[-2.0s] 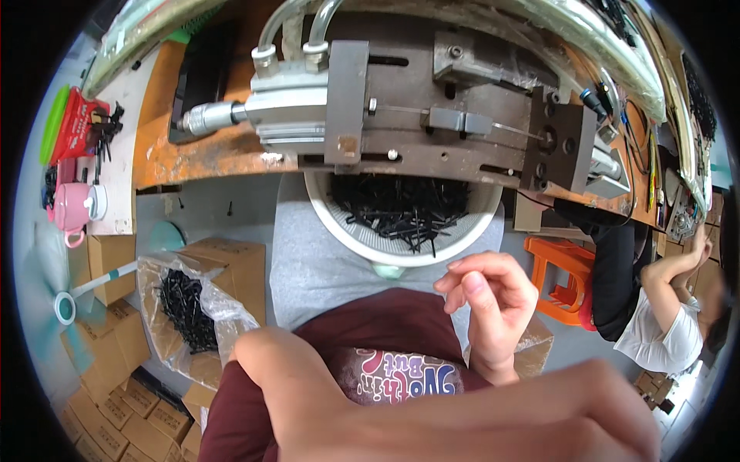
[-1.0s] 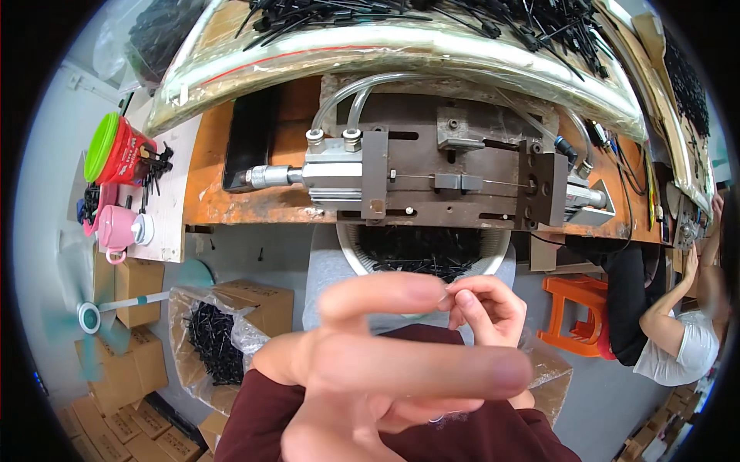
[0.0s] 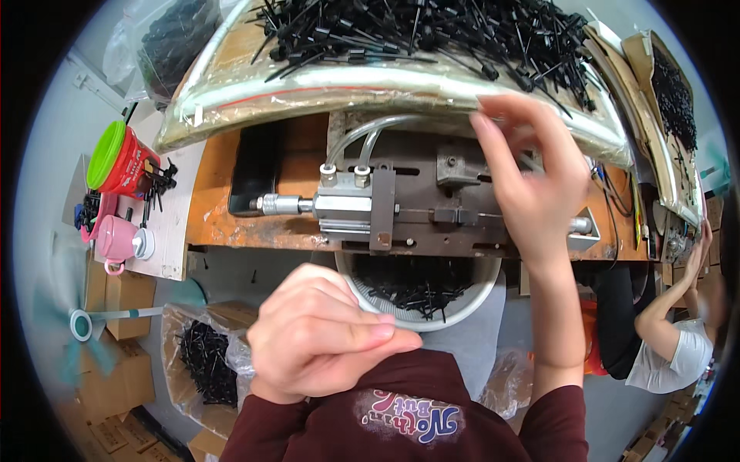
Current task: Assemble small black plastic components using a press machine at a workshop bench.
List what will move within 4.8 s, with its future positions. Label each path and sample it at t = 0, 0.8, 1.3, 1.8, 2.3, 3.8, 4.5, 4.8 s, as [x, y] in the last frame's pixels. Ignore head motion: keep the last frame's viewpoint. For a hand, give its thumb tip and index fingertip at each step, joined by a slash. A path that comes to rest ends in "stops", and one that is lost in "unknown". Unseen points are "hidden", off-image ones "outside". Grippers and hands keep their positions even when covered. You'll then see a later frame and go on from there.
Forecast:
black plastic stem with cap: hidden hidden hidden hidden hidden [454, 213] [453, 208] [452, 238]
black plastic stem with cap: hidden hidden hidden hidden hidden [529, 319] [509, 308] [487, 300]
black plastic stem with cap: hidden hidden hidden hidden hidden [540, 346] [515, 340] [486, 347]
left hand: [422, 352]/[368, 338] [387, 343]/[364, 315] [403, 332]/[396, 310] [408, 316]/[414, 298] [464, 226]/[479, 180] [441, 276]/[455, 256] [445, 279]/[455, 257] [471, 337]/[485, 302]
right hand: [484, 122]/[486, 105] [455, 39]/[450, 16] [474, 60]/[476, 42] [536, 28]/[529, 33] [531, 54]/[517, 59] [492, 297]/[506, 284] [505, 283]/[512, 269] [487, 284]/[492, 265]

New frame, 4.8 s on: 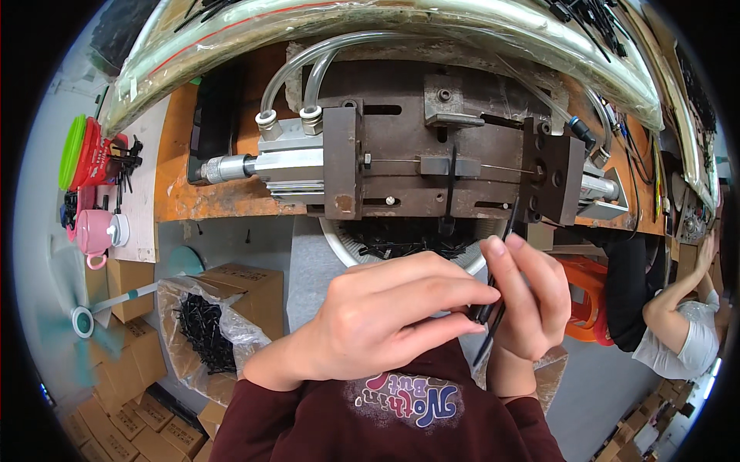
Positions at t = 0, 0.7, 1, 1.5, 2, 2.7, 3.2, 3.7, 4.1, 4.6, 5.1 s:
black plastic stem with cap: [493, 283] [452, 157] [452, 154] hidden hidden hidden hidden hidden hidden hidden hidden
black plastic stem with cap: [487, 343] [544, 254] [549, 237] [451, 160] [450, 154] hidden hidden hidden hidden hidden hidden
left hand: [469, 329]/[489, 290] [436, 239]/[449, 216] [437, 242]/[447, 221] [416, 327]/[421, 309] [418, 316]/[433, 284] [421, 315]/[445, 275] [424, 316]/[441, 286] [423, 321]/[434, 293] [426, 323]/[437, 296] stops
right hand: [493, 257]/[501, 237] [560, 292]/[560, 267] [505, 297]/[540, 257] [457, 240]/[459, 224] [457, 224]/[469, 193] outside outside outside outside outside outside

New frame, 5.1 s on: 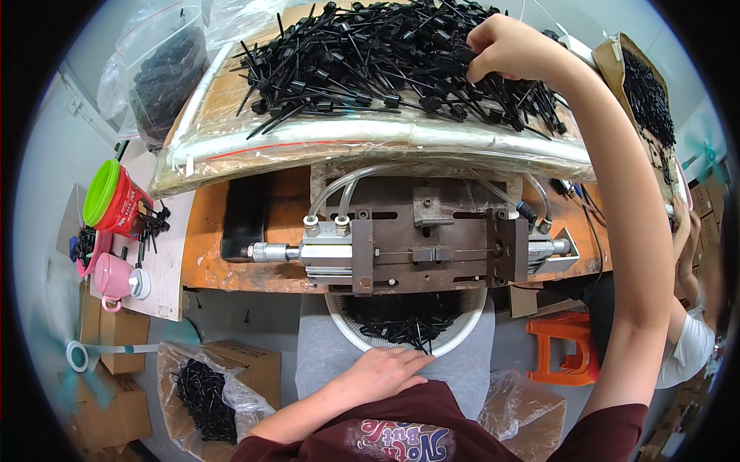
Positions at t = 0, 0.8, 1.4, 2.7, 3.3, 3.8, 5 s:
bunch of black plastic stems: hidden [463, 63] [506, 29] [546, 251] [535, 266] [484, 317] [543, 306]
black plastic stem with cap: hidden hidden hidden [459, 339] [435, 323] [415, 321] hidden
left hand: [425, 382]/[428, 358] [425, 385]/[428, 359] [427, 385]/[428, 359] [446, 378]/[454, 345] [436, 362]/[427, 324] [465, 358]/[453, 298] [446, 346]/[446, 318]
right hand: [476, 75]/[491, 66] [476, 78]/[480, 61] [497, 46]/[512, 52] [511, 286]/[504, 274] [495, 276]/[498, 261] [459, 304]/[473, 281] [503, 293]/[508, 276]

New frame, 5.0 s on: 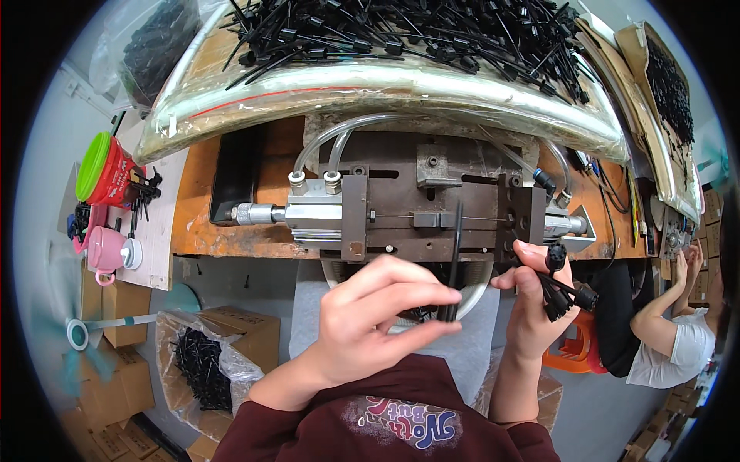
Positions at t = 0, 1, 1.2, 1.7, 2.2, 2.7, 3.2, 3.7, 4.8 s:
bunch of black plastic stems: [557, 291] [550, 298] [545, 305] [528, 317] [470, 329] [479, 326] [533, 311] [534, 311] [476, 331]
black plastic stem with cap: hidden hidden hidden hidden [410, 340] [384, 329] [408, 329] hidden [379, 329]
black plastic stem with cap: [454, 266] [437, 211] [438, 211] [438, 213] hidden hidden hidden hidden hidden
black plastic stem with cap: [555, 258] [543, 264] [536, 268] [519, 278] [466, 289] [463, 314] [442, 269] [439, 210] hidden
black plastic stem with cap: hidden hidden hidden hidden hidden hidden [545, 294] [546, 293] [434, 318]
left hand: [446, 327]/[448, 296] [432, 280]/[435, 261] [432, 280]/[435, 261] [433, 284]/[435, 266] [462, 355]/[456, 273] [448, 345]/[449, 303] [443, 318]/[444, 280] [433, 279]/[436, 258] [441, 350]/[445, 308]
right hand: [514, 271]/[520, 252] [505, 274]/[516, 255] [500, 276]/[513, 258] [489, 281]/[505, 267] [468, 294]/[477, 267] [467, 289]/[477, 268] [495, 275]/[504, 260] [494, 280]/[503, 263] [451, 311]/[451, 286]

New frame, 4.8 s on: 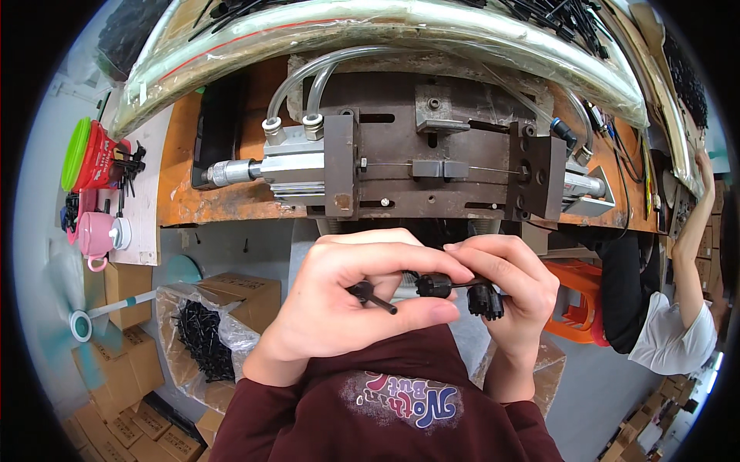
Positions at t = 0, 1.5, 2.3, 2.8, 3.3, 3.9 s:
bunch of black plastic stems: [486, 300] [508, 278] [491, 305] hidden hidden hidden
black plastic stem with cap: [372, 298] [431, 310] [396, 320] hidden hidden [439, 340]
black plastic stem with cap: [437, 285] [440, 193] hidden hidden hidden hidden
black plastic stem with cap: hidden hidden [465, 305] [443, 167] [441, 158] [433, 232]
black plastic stem with cap: hidden hidden hidden [543, 284] [552, 291] [476, 295]
left hand: [446, 325]/[450, 274] [471, 298]/[470, 250] [456, 337]/[463, 291] [435, 249]/[438, 226] [438, 236]/[438, 213] [475, 328]/[480, 276]
right hand: [457, 276]/[458, 247] [485, 261]/[495, 233] [473, 271]/[477, 246] [519, 240]/[533, 229] [513, 256]/[560, 225] [463, 263]/[476, 224]

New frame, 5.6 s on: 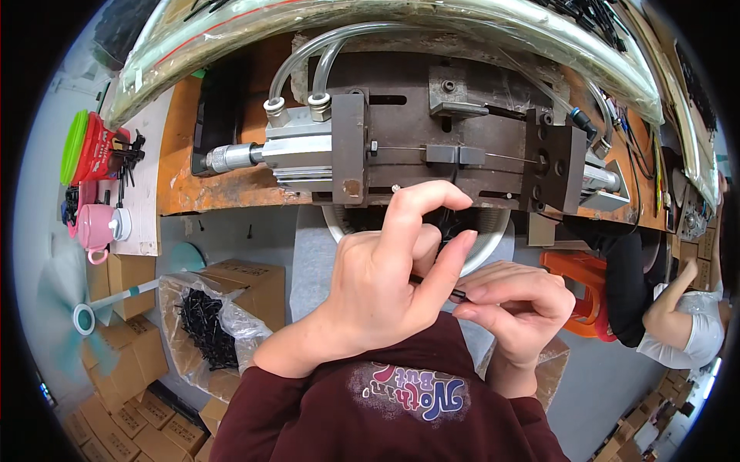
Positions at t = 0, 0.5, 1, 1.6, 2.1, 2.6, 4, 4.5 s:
black plastic stem with cap: [449, 291] [447, 289] [446, 286] [447, 301] [440, 300] [465, 223] [460, 141] [455, 142]
left hand: [447, 237]/[448, 202] [439, 229]/[442, 201] [430, 227]/[444, 205] [432, 239]/[448, 217] [435, 243]/[454, 216] [449, 289]/[460, 253] [450, 226]/[455, 204] [446, 227]/[451, 205]
right hand: [454, 306]/[474, 291] [453, 302]/[472, 293] [449, 300]/[465, 290] [452, 311]/[466, 299] [447, 296]/[458, 288] [517, 241]/[527, 204] outside outside

